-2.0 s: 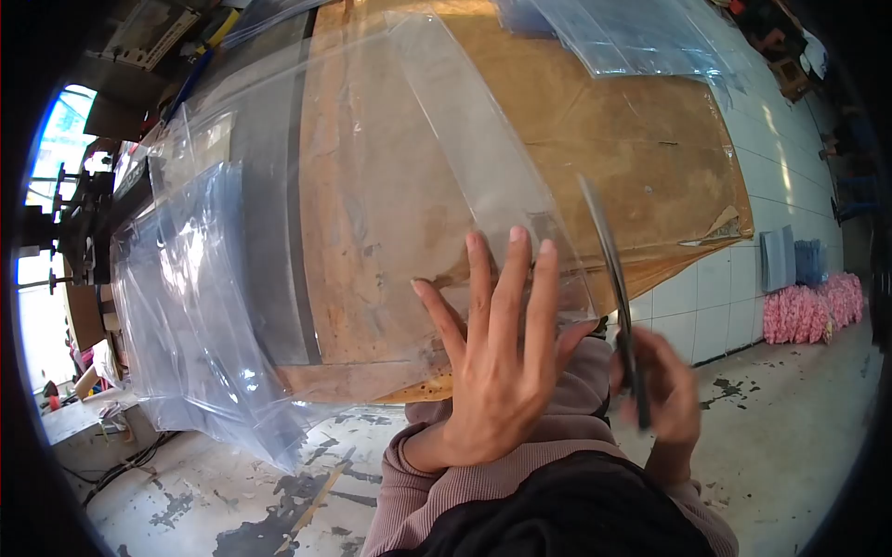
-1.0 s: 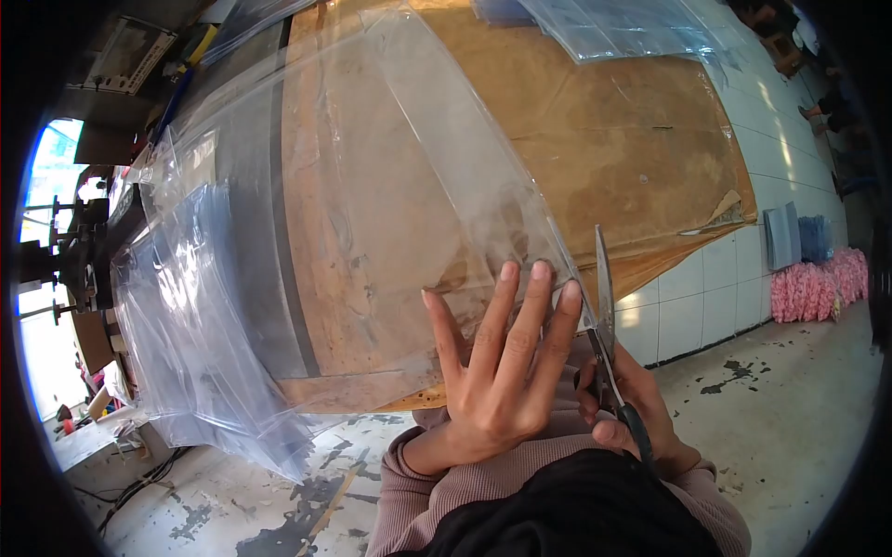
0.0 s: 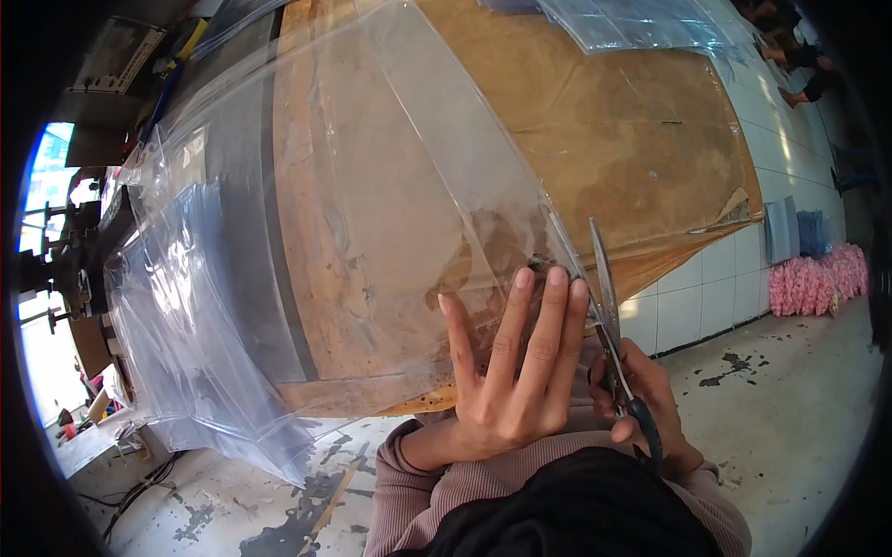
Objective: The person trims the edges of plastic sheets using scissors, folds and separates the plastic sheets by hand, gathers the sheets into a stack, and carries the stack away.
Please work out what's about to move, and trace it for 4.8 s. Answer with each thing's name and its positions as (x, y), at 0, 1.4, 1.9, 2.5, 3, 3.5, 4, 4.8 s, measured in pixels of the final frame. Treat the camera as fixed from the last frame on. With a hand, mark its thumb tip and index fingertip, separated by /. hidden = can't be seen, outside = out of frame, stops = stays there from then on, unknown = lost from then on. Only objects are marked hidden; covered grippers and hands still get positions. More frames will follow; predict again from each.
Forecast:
black-handled scissors: (612, 354) (600, 343) (596, 335) (593, 327) (594, 326) (667, 292) (663, 168) (663, 144)
clear folded plastic sheet: (360, 216) (356, 216) (352, 215) (351, 213) (351, 215) (337, 216) (328, 239) (322, 231)
left hand: (563, 321)/(573, 285) (550, 329)/(563, 292) (549, 328)/(562, 291) (555, 336)/(561, 290) (549, 338)/(564, 295) (497, 370)/(495, 351) (492, 383)/(492, 351) (498, 368)/(499, 320)
right hand: (612, 441)/(596, 374) (596, 431)/(581, 357) (590, 426)/(581, 358) (585, 422)/(580, 351) (584, 415)/(578, 339) (637, 384)/(681, 299) (690, 272)/(686, 239) (534, 385)/(525, 379)

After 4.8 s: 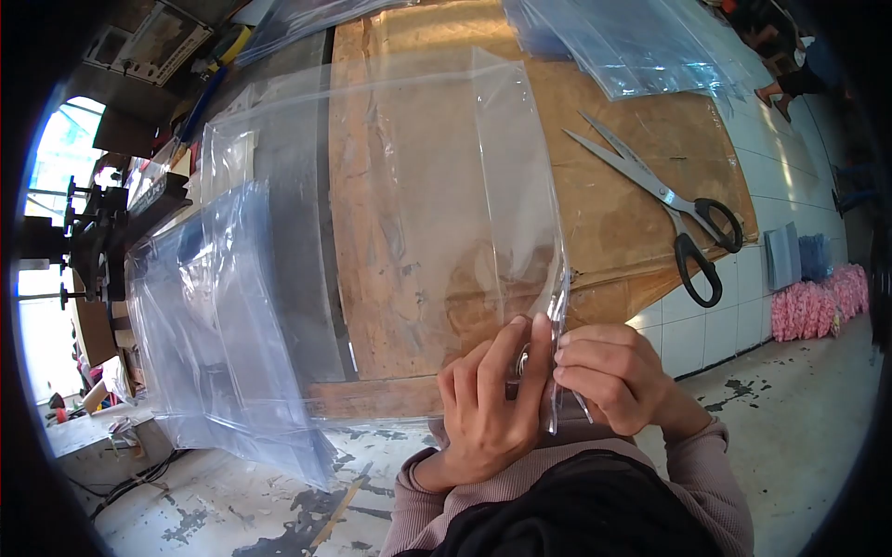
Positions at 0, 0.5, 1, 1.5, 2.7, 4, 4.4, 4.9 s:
clear folded plastic sheet: (383, 237) (385, 230) (367, 230) (363, 212) (354, 208) (357, 216) (360, 215) (350, 205)
left hand: (532, 368)/(536, 323) (551, 381)/(530, 326) (541, 368)/(513, 315) (537, 377)/(517, 324) (523, 388)/(509, 332) stops
right hand: (566, 379)/(562, 369) (626, 159)/(630, 151) outside unknown

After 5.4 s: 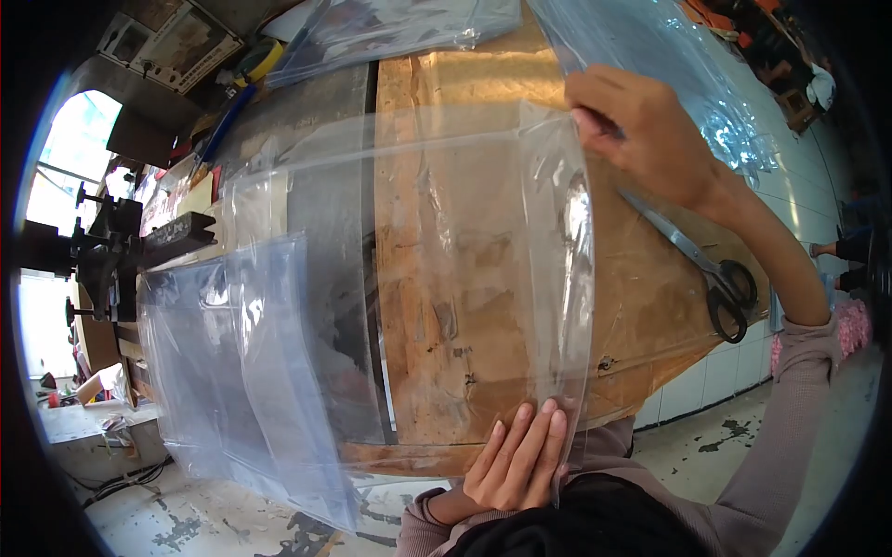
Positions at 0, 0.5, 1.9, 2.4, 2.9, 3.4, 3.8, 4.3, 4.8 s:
black-handled scissors: (700, 259) (700, 259) (700, 259) (700, 259) (700, 259) (708, 297) (639, 474) (623, 470) (625, 469)
clear folded plastic sheet: (407, 285) (391, 313) (419, 347) (424, 337) (425, 335) (425, 336) (439, 337) (437, 344) (443, 345)
left hand: (554, 459)/(554, 412) (534, 476)/(495, 481) (574, 458)/(571, 456) (573, 463)/(575, 465) (562, 467)/(577, 468) (570, 464)/(598, 457) (588, 458)/(606, 452) (581, 449)/(615, 445) (578, 443)/(619, 445)
right hand: (587, 104)/(591, 94) (833, 191)/(834, 185) (589, 448)/(595, 443) (587, 461)/(594, 456) (664, 409)/(676, 401) (717, 362)/(741, 302) (631, 527)/(619, 487) (603, 528)/(611, 485) (618, 531)/(607, 485)

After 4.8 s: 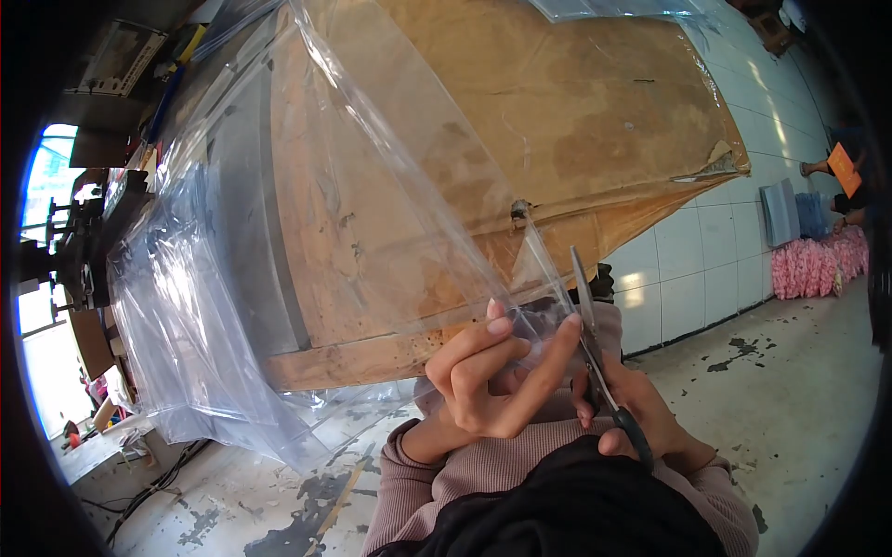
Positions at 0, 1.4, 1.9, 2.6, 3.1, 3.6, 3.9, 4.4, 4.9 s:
black-handled scissors: (595, 366) (591, 335) (618, 346) (581, 329) (582, 328) (581, 333) (580, 329) (575, 328) (571, 317)
left hand: (524, 332)/(570, 325) (519, 333)/(570, 318) (522, 341)/(559, 322) (527, 330)/(555, 316) (528, 332)/(561, 314) (534, 339)/(558, 318) (520, 334)/(553, 312) (522, 336)/(550, 306) (521, 322)/(545, 294)
right hand: (592, 455)/(578, 392) (630, 431)/(582, 371) (638, 432)/(599, 373) (606, 430)/(576, 370) (632, 423)/(573, 365) (599, 437)/(577, 370) (597, 433)/(576, 364) (585, 432)/(574, 368) (590, 430)/(568, 364)

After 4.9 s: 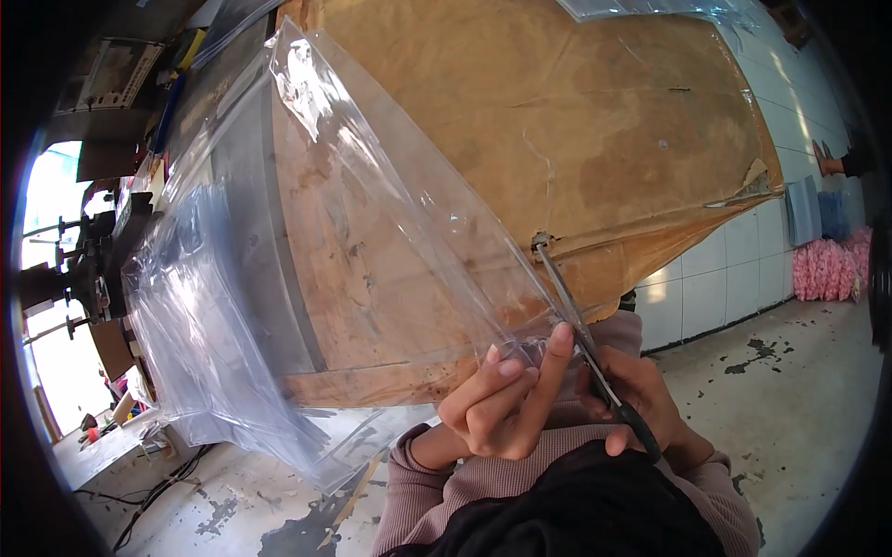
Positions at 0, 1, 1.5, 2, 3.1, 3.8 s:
black-handled scissors: (588, 348) (580, 343) (578, 341) (692, 222) (609, 132) (609, 132)
clear folded plastic sheet: (334, 251) (334, 253) (333, 252) (321, 248) (304, 251) (377, 251)
left hand: (536, 353)/(561, 332) (545, 357)/(560, 336) (536, 364)/(562, 342) (508, 385)/(531, 391) (524, 401)/(524, 409) (571, 474)/(581, 455)
right hand: (596, 463)/(582, 389) (584, 453)/(573, 385) (579, 451)/(575, 378) (662, 295)/(717, 224) (580, 317)/(576, 308) (661, 296)/(676, 230)

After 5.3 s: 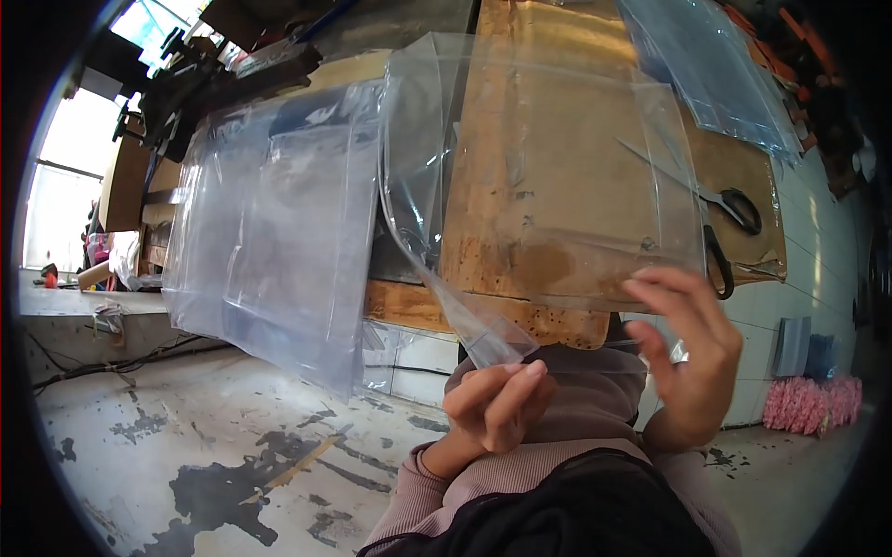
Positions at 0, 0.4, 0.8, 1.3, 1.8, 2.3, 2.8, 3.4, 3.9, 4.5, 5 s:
black-handled scissors: (701, 194) (701, 194) (701, 194) (701, 194) (701, 194) (701, 194) (708, 198) (722, 217) (816, 339) (564, 369) (559, 356)
left hand: (532, 365)/(529, 364) (535, 361)/(502, 387) (533, 369)/(508, 386) (529, 363)/(517, 384) (530, 385)/(541, 387) (509, 351)/(509, 329) (503, 342)/(509, 336) (502, 344)/(508, 338) (515, 354)/(528, 333) (521, 360)/(533, 338) (515, 366)/(532, 343)
right hand: (629, 324)/(638, 284) (522, 344)/(507, 322) (535, 344)/(532, 330) (537, 340)/(535, 326) (535, 341)/(536, 328) (536, 331)/(537, 316) (743, 244)/(747, 208) (737, 282)/(748, 222) (772, 425)/(774, 344) (576, 456)/(570, 410) (570, 451)/(563, 400)

